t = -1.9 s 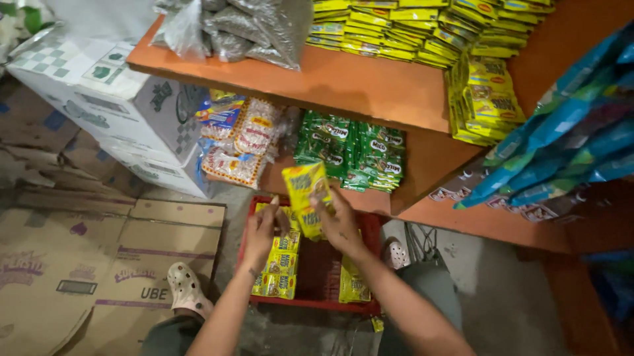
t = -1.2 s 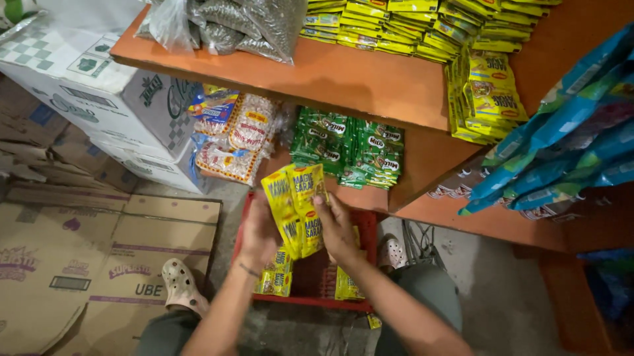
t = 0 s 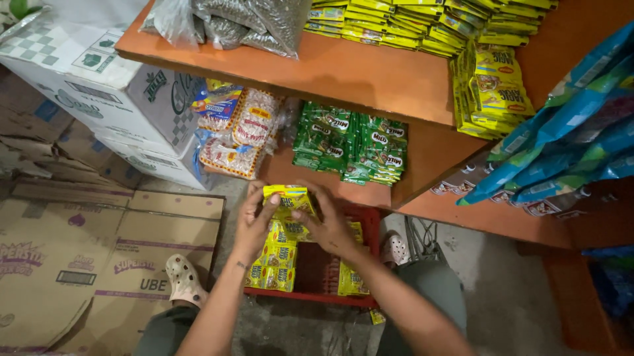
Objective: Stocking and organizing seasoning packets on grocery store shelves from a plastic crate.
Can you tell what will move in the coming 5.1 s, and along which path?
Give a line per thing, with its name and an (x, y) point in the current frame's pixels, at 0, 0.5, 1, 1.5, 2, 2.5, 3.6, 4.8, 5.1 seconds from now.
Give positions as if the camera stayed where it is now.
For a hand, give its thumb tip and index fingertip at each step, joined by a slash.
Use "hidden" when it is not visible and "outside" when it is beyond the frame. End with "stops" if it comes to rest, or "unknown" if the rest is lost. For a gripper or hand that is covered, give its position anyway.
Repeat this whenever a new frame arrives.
bundle of yellow Magic Sarap seasoning packets: (288, 203) (323, 187) (318, 200) (305, 213) (288, 199) (294, 205) (313, 203) (306, 205) (300, 201)
left hand: (279, 199)/(282, 196) (269, 196)/(285, 208) (269, 194)/(309, 200) (274, 197)/(285, 186) (279, 201)/(262, 192) (287, 208)/(281, 195) (284, 207)/(291, 191) (292, 211)/(288, 187) (298, 205)/(284, 185)
right hand: (294, 211)/(304, 179) (325, 182)/(323, 172) (326, 189)/(319, 185) (307, 202)/(308, 197) (296, 213)/(308, 188) (294, 226)/(313, 175) (313, 196)/(317, 181) (311, 202)/(312, 198) (319, 197)/(324, 177)

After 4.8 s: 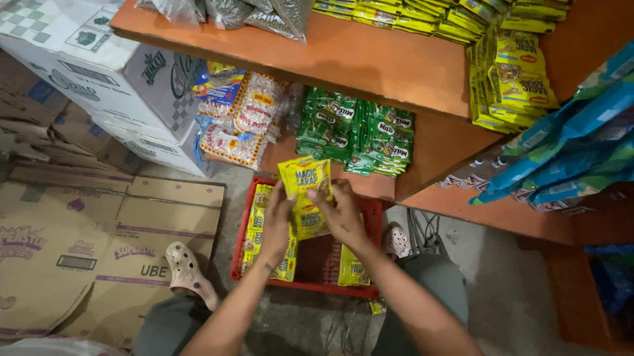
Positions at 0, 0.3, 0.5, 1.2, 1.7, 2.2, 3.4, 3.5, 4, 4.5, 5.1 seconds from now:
bundle of yellow Magic Sarap seasoning packets: (306, 196) (301, 192) (302, 200) (343, 200) (455, 106) (449, 66) hidden hidden hidden hidden (441, 99)
loose strip of yellow seasoning packets: hidden hidden hidden hidden hidden hidden hidden (263, 179) (279, 170) (239, 201) (307, 246)
left hand: (292, 202)/(288, 177) (298, 196)/(284, 176) (295, 200)/(289, 178) (346, 218)/(323, 180) (454, 92)/(440, 48) (445, 55)/(432, 29) (257, 247)/(239, 247) (256, 249)/(238, 253) (255, 254)/(236, 266) (251, 259)/(230, 267) (283, 224)/(287, 223)
right hand: (311, 193)/(313, 189) (320, 188)/(326, 168) (320, 196)/(326, 161) (348, 191)/(336, 186) (493, 180)/(454, 146) (461, 160)/(464, 130) (282, 222)/(280, 208) (268, 210)/(265, 197) (263, 173)/(267, 164) (260, 216)/(258, 199) (296, 283)/(312, 251)

